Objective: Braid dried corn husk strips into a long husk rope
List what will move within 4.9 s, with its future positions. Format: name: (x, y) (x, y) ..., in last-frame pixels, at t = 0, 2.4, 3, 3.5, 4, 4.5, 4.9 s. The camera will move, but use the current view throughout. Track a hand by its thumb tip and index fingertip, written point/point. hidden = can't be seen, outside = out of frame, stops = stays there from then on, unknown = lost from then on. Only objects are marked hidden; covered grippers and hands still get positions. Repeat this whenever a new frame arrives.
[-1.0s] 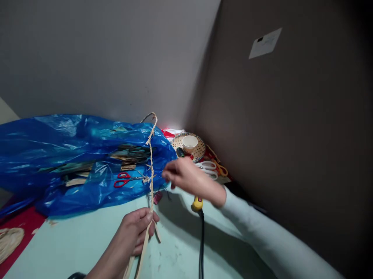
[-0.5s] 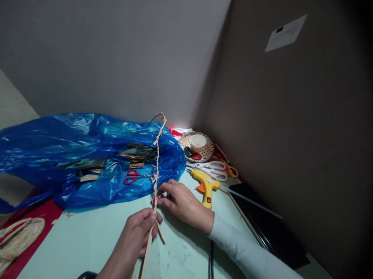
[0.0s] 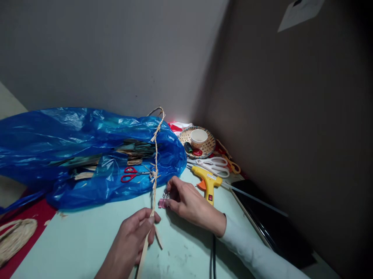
braided corn husk rope: (156, 177) (168, 185) (168, 187) (161, 184) (148, 191) (147, 163) (147, 163)
blue plastic bag: (90, 157) (90, 157) (90, 157) (90, 157) (90, 157) (82, 156) (91, 156)
left hand: (159, 214)/(159, 220) (174, 227)/(168, 226) (174, 224)/(172, 222) (176, 221)/(170, 234) (172, 222)/(171, 240) (169, 228)/(178, 223) unknown
right hand: (167, 201)/(166, 194) (165, 250)/(172, 210) (176, 223)/(174, 224) (180, 238)/(179, 243) (184, 239)/(183, 248) (117, 169)/(116, 166) (118, 163)/(119, 153)

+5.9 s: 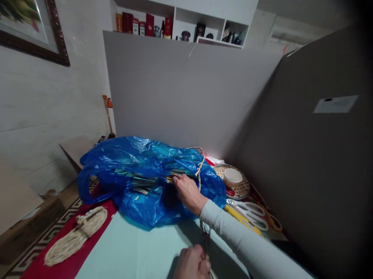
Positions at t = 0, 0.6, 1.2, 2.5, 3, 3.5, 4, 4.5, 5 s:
braided corn husk rope: (200, 188) (202, 202) stops
blue plastic bag: (149, 180) (148, 179) (147, 173) (149, 169) (173, 179) stops
wide dried corn husk: (170, 179) (171, 175) (170, 179) (215, 204) (211, 213) (242, 233) (237, 235) (237, 236) (241, 232)
left hand: (202, 266)/(210, 271) (203, 266)/(208, 260) (150, 190)/(158, 168) (153, 193)/(160, 179) (243, 236)/(233, 233) (241, 241)/(232, 235) (239, 242)/(228, 225) (248, 245)/(231, 223) (238, 240)/(228, 231)
right hand: (179, 185)/(175, 184) (180, 179)/(178, 176) (175, 186)/(173, 184) (244, 223)/(246, 227) (243, 246)/(246, 251) (243, 250)/(233, 233) (247, 247)/(243, 246) (250, 249)/(246, 245) (250, 247)/(237, 229)

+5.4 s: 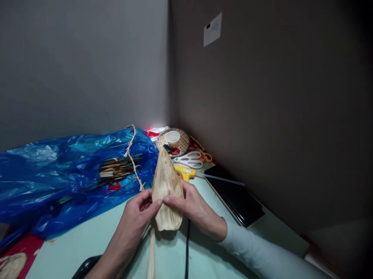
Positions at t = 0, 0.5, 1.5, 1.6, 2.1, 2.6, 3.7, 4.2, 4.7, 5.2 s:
wide dried corn husk: (167, 191) (165, 190) (163, 197) (160, 198) (80, 176) (157, 193) (162, 198) (157, 194) (132, 185) (155, 196)
narrow corn husk strip: hidden hidden hidden hidden hidden hidden hidden hidden (206, 176) (196, 161)
left hand: (167, 197)/(164, 193) (167, 199)/(167, 192) (160, 199)/(160, 195) (154, 198)/(152, 195) (110, 180)/(107, 180) (169, 197)/(166, 190) (168, 200)/(166, 190) (166, 196)/(165, 188) (144, 189)/(142, 188) (167, 196)/(167, 199)
right hand: (163, 200)/(161, 187) (161, 202)/(163, 191) (165, 202)/(162, 200) (168, 195)/(167, 199) (186, 167)/(188, 173) (164, 196)/(165, 190) (163, 202)/(168, 202) (163, 204)/(167, 203) (207, 167)/(210, 172) (190, 165)/(185, 179)

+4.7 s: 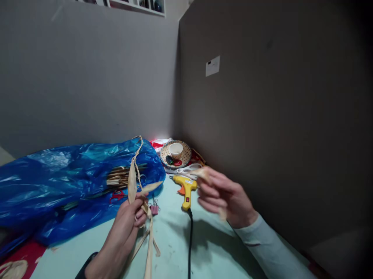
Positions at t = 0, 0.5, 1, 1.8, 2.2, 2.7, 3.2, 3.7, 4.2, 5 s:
braided corn husk rope: (142, 190) (142, 190) (142, 190) (142, 190) (144, 199) (147, 199) (148, 199) (147, 199) (144, 201) (136, 202)
wide dried corn husk: (137, 194) (159, 205) (188, 219) (202, 200) stops
narrow corn husk strip: (209, 186) (200, 172) (183, 185) (212, 158) (171, 212) (169, 222) (170, 218) (169, 217) (167, 223) (169, 236)
left hand: (150, 197)/(147, 196) (172, 205)/(171, 208) (202, 217)/(202, 225) (148, 223)/(147, 225) (157, 230)/(154, 235) (161, 224)/(158, 231) (163, 228)/(164, 229) (161, 226)/(164, 229) (158, 221)/(156, 238) (156, 223)/(155, 231)
right hand: (210, 178)/(212, 183) (194, 175)/(189, 189) (181, 198)/(186, 206) (210, 165)/(205, 170) (166, 220)/(169, 227) (164, 234)/(167, 245) (170, 229)/(173, 236) (169, 229)/(172, 241) (163, 225)/(171, 241) (171, 239)/(175, 248)

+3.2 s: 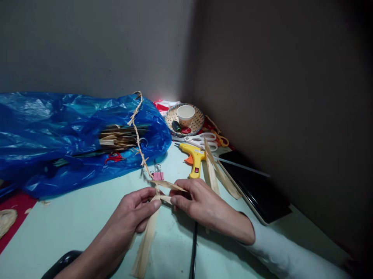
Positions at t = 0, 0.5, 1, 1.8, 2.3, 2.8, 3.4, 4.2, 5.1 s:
braided corn husk rope: (144, 161) (142, 161) (137, 161) (130, 161) (132, 161) (128, 163) (128, 165) (136, 167) (133, 172)
narrow corn husk strip: (174, 187) (173, 186) (170, 192) (172, 207) (175, 211) (191, 242) (185, 277) (191, 264) (189, 257)
left hand: (165, 197)/(166, 197) (163, 195)/(166, 197) (159, 189)/(156, 206) (156, 191)/(155, 199) (159, 190)/(162, 200) (156, 191)/(155, 203) (158, 196)/(158, 204) (163, 205)/(162, 213) (150, 245)/(167, 221)
right hand: (173, 198)/(177, 206) (172, 198)/(176, 211) (166, 195)/(174, 213) (174, 210)/(179, 220) (172, 206)/(185, 223) (169, 213)/(168, 201) (147, 256)/(158, 260) (159, 199)/(161, 217) (156, 208)/(162, 223)

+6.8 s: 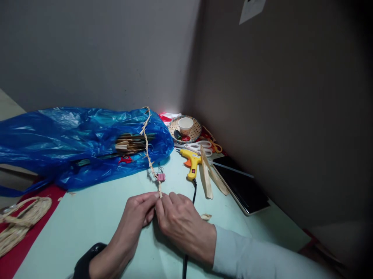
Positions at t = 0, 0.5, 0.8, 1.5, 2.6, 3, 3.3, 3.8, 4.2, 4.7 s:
narrow corn husk strip: (201, 217) (149, 246) (155, 251) (163, 267) (137, 255) (142, 248) (143, 247) (146, 217) (164, 227) (190, 241)
left hand: (164, 194)/(162, 206) (165, 198)/(167, 194) (165, 201)/(168, 198) (162, 220)/(169, 217) (168, 199)/(163, 206) (164, 201)/(164, 199) (166, 202)/(161, 195) (160, 206)/(157, 219) (163, 219)/(168, 219) (167, 197)/(168, 200)
right hand: (164, 209)/(160, 210) (163, 191)/(159, 198) (161, 197)/(164, 208) (163, 201)/(173, 210) (167, 218)/(165, 219) (156, 214)/(159, 209) (162, 198)/(159, 202) (164, 200)/(162, 209) (160, 202)/(164, 212) (160, 204)/(160, 210)

